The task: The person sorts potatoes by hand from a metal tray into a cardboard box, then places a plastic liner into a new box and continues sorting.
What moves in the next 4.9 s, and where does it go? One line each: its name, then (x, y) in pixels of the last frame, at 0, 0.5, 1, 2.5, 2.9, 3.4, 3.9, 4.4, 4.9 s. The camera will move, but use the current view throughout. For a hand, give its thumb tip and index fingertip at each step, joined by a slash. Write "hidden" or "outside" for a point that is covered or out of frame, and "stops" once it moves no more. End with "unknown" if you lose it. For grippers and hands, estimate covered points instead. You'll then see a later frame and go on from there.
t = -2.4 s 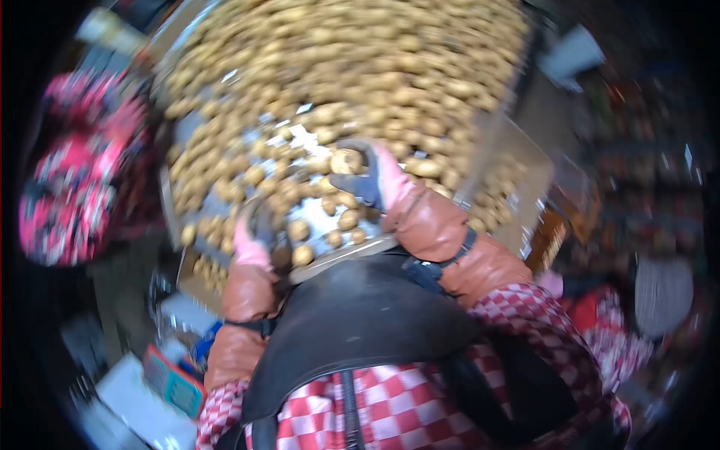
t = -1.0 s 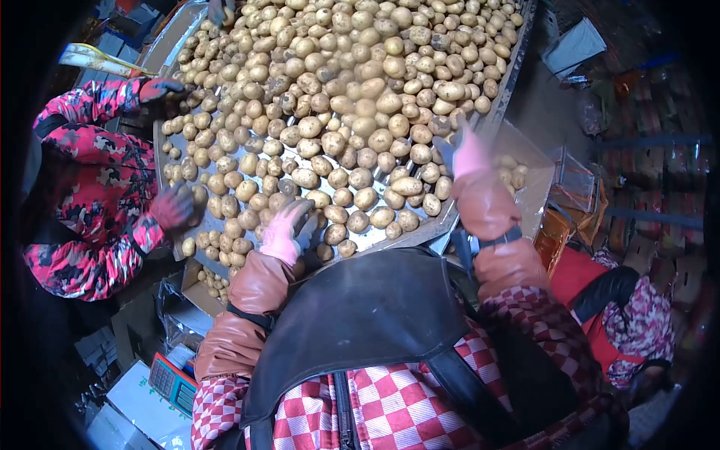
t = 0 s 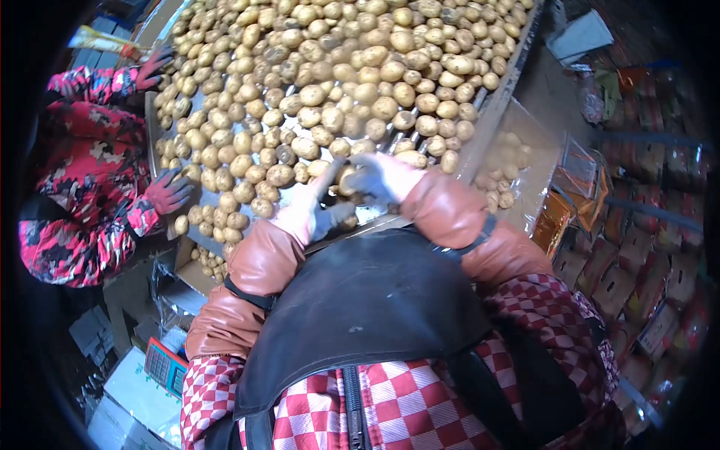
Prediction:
small yellow potato: (349, 180) (325, 175) (237, 232) hidden hidden hidden hidden hidden hidden
left hand: (341, 203)/(345, 159) (340, 176)/(333, 157) (250, 228)/(245, 215) (233, 341)/(232, 339) (249, 306)/(247, 304) (233, 272)/(235, 272) (320, 351)/(304, 343) (267, 340)/(270, 339) (201, 263)/(215, 257)
right hand: (348, 182)/(352, 172) (405, 146)/(402, 132) (443, 145)/(421, 122) (237, 269)/(236, 269) (262, 261)/(246, 256) (260, 263)/(247, 255) (261, 263)/(248, 258) (261, 263)/(251, 259) (256, 264)/(244, 257)

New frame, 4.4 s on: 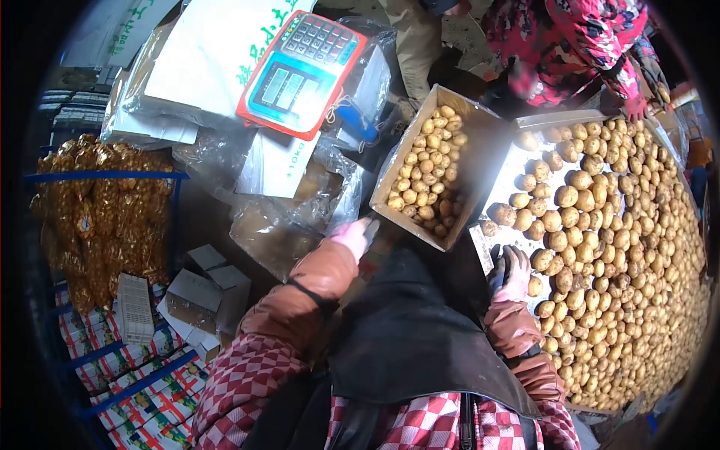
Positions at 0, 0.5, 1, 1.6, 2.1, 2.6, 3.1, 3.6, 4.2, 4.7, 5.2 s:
blemished yellow potato: hidden hidden hidden hidden hidden hidden hidden hidden (597, 337) (603, 352) (591, 368)
left hand: (377, 229)/(370, 226) (445, 118)/(446, 133) (416, 177)/(418, 173) (568, 292)/(587, 275) (608, 279)/(607, 271) (528, 196)/(531, 176) (603, 257)/(606, 238) (612, 350)/(602, 344) (596, 352)/(591, 340) (616, 336)/(605, 341) (604, 293)/(614, 285)
right hand: (507, 260)/(511, 248) (511, 259)/(521, 246) (511, 260)/(522, 251) (550, 327)/(555, 318) (576, 352)/(583, 344) (595, 333)/(604, 329) (583, 355)/(596, 352) (607, 349)/(611, 337) (598, 345)/(599, 328) (610, 358)/(613, 338) (578, 375)/(590, 368)

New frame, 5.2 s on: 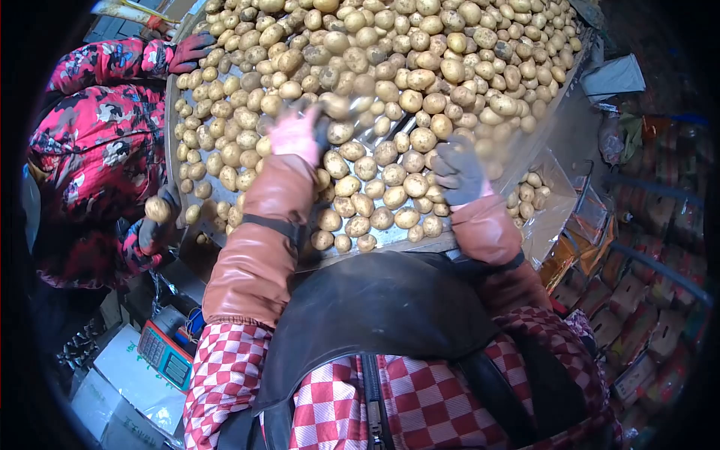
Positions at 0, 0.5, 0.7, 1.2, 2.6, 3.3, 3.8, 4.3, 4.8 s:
blemished yellow potato: (428, 160) (465, 161) (447, 161) (453, 172) (397, 193) (286, 294) (283, 298) (279, 303) (264, 297)
left hand: (329, 128)/(325, 107) (310, 128)/(307, 118) (362, 149)/(362, 132) (408, 131)/(408, 127) (223, 255)/(214, 246) (278, 298)/(268, 272) (277, 306)/(264, 287) (276, 319)/(263, 300) (263, 309)/(266, 284)
right hand: (446, 171)/(447, 143) (472, 138)/(459, 139) (456, 149)/(446, 136) (461, 144)/(443, 138) (395, 208)/(399, 175) (282, 309)/(273, 290) (269, 310)/(268, 298) (286, 287)/(278, 276) (297, 299)/(296, 282)

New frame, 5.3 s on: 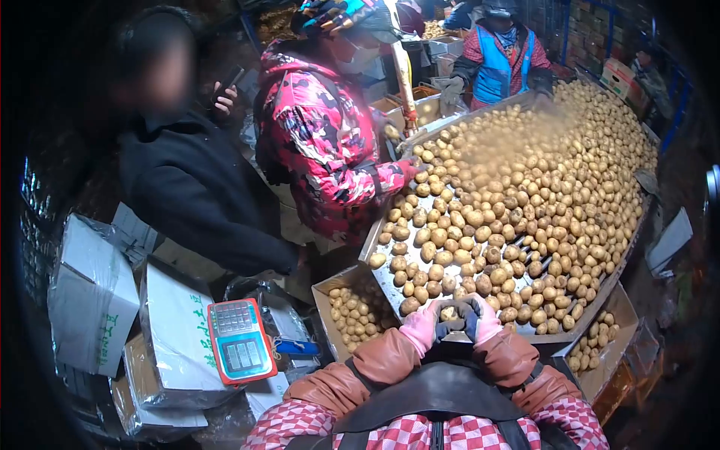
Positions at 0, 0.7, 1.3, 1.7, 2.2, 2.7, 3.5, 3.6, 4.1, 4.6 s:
small yellow potato: hidden hidden hidden hidden hidden (553, 260) (536, 263) (530, 266) hidden hidden
small yellow potato: hidden hidden hidden hidden hidden hidden (579, 210) (537, 257) hidden hidden
left hand: (453, 319)/(454, 303) (489, 290)/(487, 288) (506, 285)/(502, 285) (514, 279)/(509, 279) (517, 275)/(514, 277) (559, 260)/(560, 253) (546, 239)/(536, 243) (539, 243)/(533, 246) (394, 295)/(378, 282) (386, 312)/(374, 311)
right hand: (464, 305)/(461, 305) (541, 293)/(550, 270) (561, 238)/(565, 224) (582, 239)/(578, 233) (610, 220)/(610, 215) (608, 226)/(611, 226) (583, 204)/(576, 206) (550, 235)/(543, 225) (545, 199)/(542, 187) (556, 205)/(539, 202)

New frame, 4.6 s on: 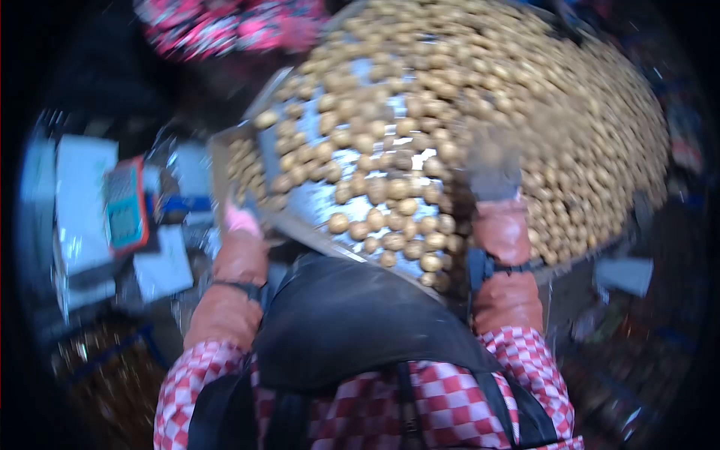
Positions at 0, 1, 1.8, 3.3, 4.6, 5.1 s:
clear plastic liner sheet: hidden (212, 295) (212, 295) (208, 298) (220, 217) (239, 203)
left hand: (247, 190)/(245, 182) (217, 280)/(219, 282) (214, 267)/(214, 265) (227, 287)/(229, 288) (215, 224)/(212, 197) (250, 259)/(262, 253)
right hand: (518, 147)/(496, 128) (238, 216)/(246, 214) (325, 173)/(322, 160) (330, 144)/(324, 152) (305, 261)/(311, 257) (321, 269)/(322, 261)

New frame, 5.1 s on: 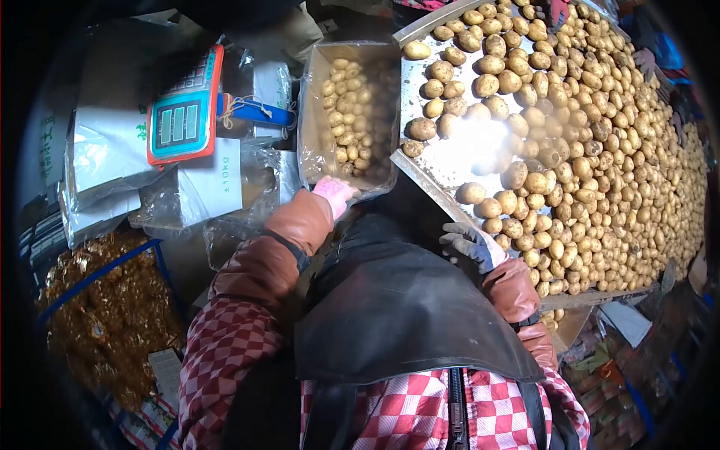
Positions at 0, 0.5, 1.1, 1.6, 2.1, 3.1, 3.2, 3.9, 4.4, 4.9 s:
clear plastic liner sheet: (343, 129) (336, 149) (347, 122) (336, 129) (353, 109) (353, 109) (353, 109) (353, 109) (304, 117) (316, 127)
left hand: (344, 199)/(358, 195) (301, 164)/(298, 143) (297, 136)/(296, 128) (351, 150)/(357, 146) (350, 53)/(358, 24) (321, 113)/(321, 109) (312, 98)/(313, 92) (348, 192)/(356, 195) (327, 114)/(328, 101) (284, 272)/(284, 273)
right hand: (460, 241)/(450, 228) (482, 233)/(469, 220) (470, 240)/(462, 223) (462, 215)/(468, 203) (493, 230)/(508, 221) (490, 228)/(505, 219) (493, 226)/(507, 217) (509, 197)/(509, 182) (436, 175)/(433, 162) (414, 181)/(391, 163)

